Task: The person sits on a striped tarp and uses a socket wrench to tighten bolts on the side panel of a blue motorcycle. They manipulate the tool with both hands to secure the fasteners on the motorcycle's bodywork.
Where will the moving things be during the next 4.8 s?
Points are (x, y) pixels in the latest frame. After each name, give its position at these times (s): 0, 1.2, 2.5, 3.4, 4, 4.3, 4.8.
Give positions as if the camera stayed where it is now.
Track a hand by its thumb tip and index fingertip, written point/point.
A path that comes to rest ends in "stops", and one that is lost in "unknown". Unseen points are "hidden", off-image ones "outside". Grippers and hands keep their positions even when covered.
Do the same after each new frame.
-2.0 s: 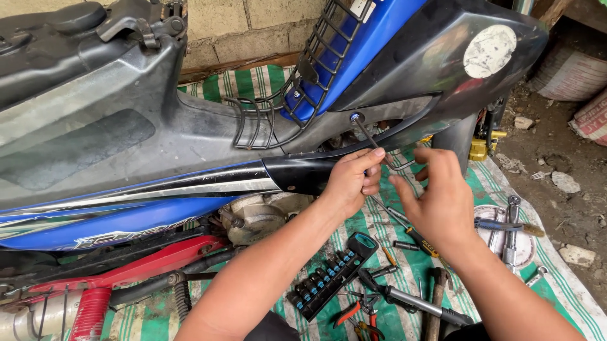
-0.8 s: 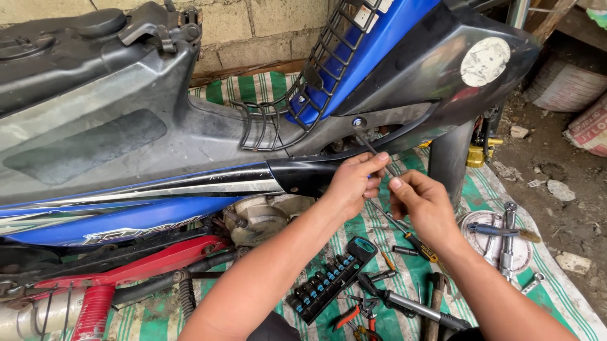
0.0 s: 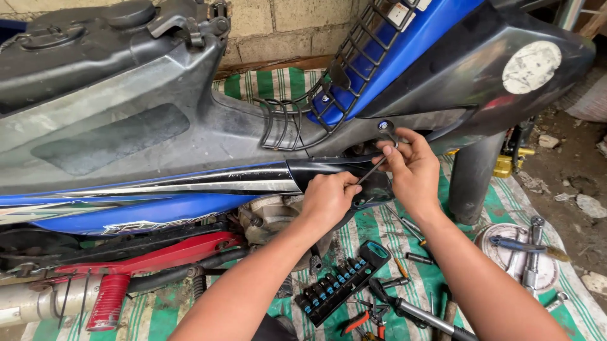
L-shaped hex key: (373, 169) (355, 152) (387, 99) (426, 202) (426, 202) (426, 202) (409, 222)
blue bolt: hidden hidden (332, 239) (343, 244) (351, 234) hidden hidden
left hand: (357, 189)/(358, 181) (338, 161)/(331, 166) (342, 201)/(354, 230) (355, 225)/(366, 235) (353, 206)/(372, 222) (359, 233)/(371, 222) (356, 235)/(369, 241)
right hand: (392, 149)/(398, 130) (390, 136)/(387, 134) (393, 128)/(386, 131) (395, 205)/(387, 215) (355, 241)/(356, 235) (396, 220)/(391, 205) (389, 242)/(391, 235)

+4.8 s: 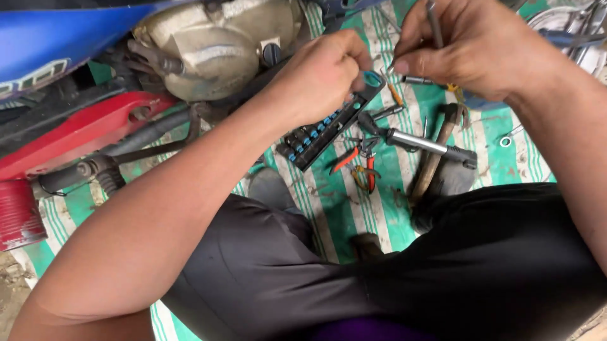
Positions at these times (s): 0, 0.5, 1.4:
L-shaped hex key: (435, 27) (448, 19) hidden
left hand: (345, 66)/(366, 72) (378, 68)/(361, 79) (339, 61)/(353, 55)
right hand: (397, 68)/(402, 55) (396, 43)/(406, 57) (382, 63)/(382, 51)

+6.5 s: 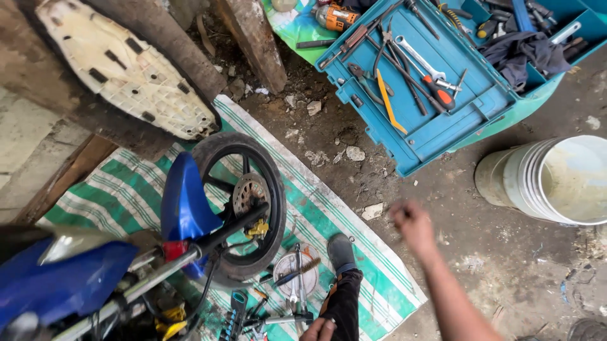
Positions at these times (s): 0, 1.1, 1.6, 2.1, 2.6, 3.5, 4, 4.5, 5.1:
left hand: (329, 317)/(333, 321) outside outside outside outside outside outside outside outside
right hand: (399, 215)/(392, 212) outside outside outside outside outside outside outside outside

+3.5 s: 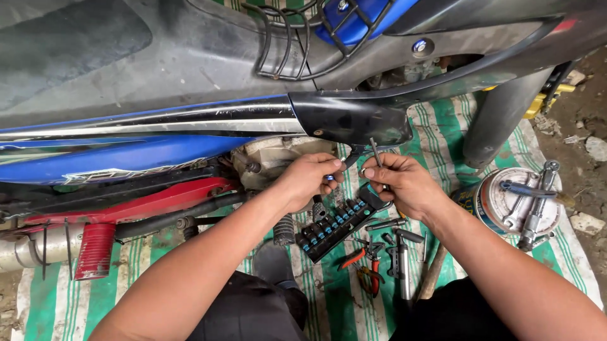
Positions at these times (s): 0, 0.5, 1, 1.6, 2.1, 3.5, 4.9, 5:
L-shaped hex key: (378, 161) (373, 171) (375, 167) (367, 171) (368, 170) (360, 167) (373, 169) (374, 172)
blue bolt: (329, 178) (342, 191) (344, 195) (347, 185) (349, 176) (346, 172) (342, 180) (344, 182)
small silver nut: (363, 172) (360, 184) (359, 184) hidden hidden hidden (363, 178) (361, 177)
left hand: (340, 163)/(344, 168) (349, 175)/(355, 176) (354, 186)/(356, 186) (348, 188)/(346, 165) (349, 178)/(346, 170) (344, 179)/(353, 157) (338, 184)/(348, 168) (337, 187)/(350, 175)
right hand: (367, 171)/(365, 169) (364, 185)/(362, 183) (366, 178)/(366, 180) (356, 182)/(356, 186) (354, 180)/(355, 179) (350, 179)/(348, 176) (364, 171)/(357, 172) (365, 174)/(357, 172)

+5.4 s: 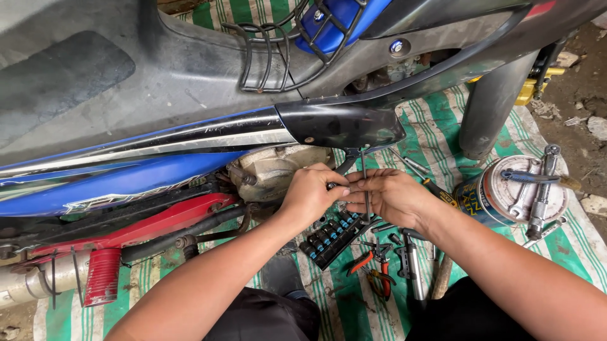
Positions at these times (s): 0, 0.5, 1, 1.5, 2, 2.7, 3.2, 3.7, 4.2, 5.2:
L-shaped hex key: (365, 182) (368, 171) (357, 188) (355, 180) (377, 160) (381, 166) (372, 181) (369, 184) (368, 191) (358, 191)
blue bolt: (331, 186) (335, 187) (339, 189) (343, 190) (362, 175) (362, 179) (322, 161) (332, 167) (337, 177) (346, 176)
left hand: (343, 190)/(347, 181) (340, 173)/(339, 175) (345, 188)/(337, 187) (339, 175)/(335, 176) (332, 178)/(339, 179) (359, 178)/(358, 174) (315, 159)/(319, 163) (323, 161)/(324, 164) (332, 169)/(329, 174) (303, 176)/(312, 170)
right hand: (358, 186)/(347, 180) (355, 189)/(352, 184) (339, 198)/(344, 200) (349, 195)/(348, 193) (371, 178)/(366, 173) (370, 183)/(362, 178) (383, 188)/(372, 180) (386, 192)/(374, 185) (379, 200)/(370, 191) (366, 206)/(361, 199)

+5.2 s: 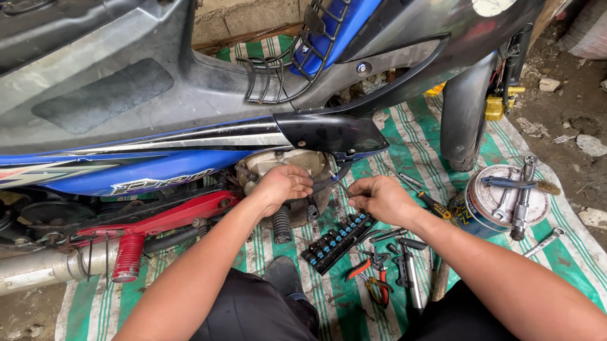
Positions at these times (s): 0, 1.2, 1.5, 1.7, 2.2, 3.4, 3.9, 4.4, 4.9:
L-shaped hex key: (344, 189) (346, 189) (343, 186) (345, 187) (349, 187) (343, 194) (324, 182) (317, 181) (321, 177)
blue bolt: (334, 177) (335, 175) (331, 173) (334, 174) (340, 174) (331, 176) (312, 156) (307, 153) (309, 150)
left hand: (299, 180)/(308, 175) (304, 168)/(304, 165) (299, 157)/(297, 154) (302, 150)/(298, 148) (302, 149)/(299, 149) (274, 149)/(298, 145) (274, 155)/(301, 148) (279, 161)/(307, 155) (279, 158)/(306, 155)
right hand: (352, 203)/(347, 197) (352, 202)/(348, 197) (350, 200)/(345, 195) (351, 202)/(347, 197) (355, 201)/(351, 197) (347, 205)/(344, 200) (322, 186)/(322, 181) (314, 181)/(313, 180) (316, 175)/(315, 176)

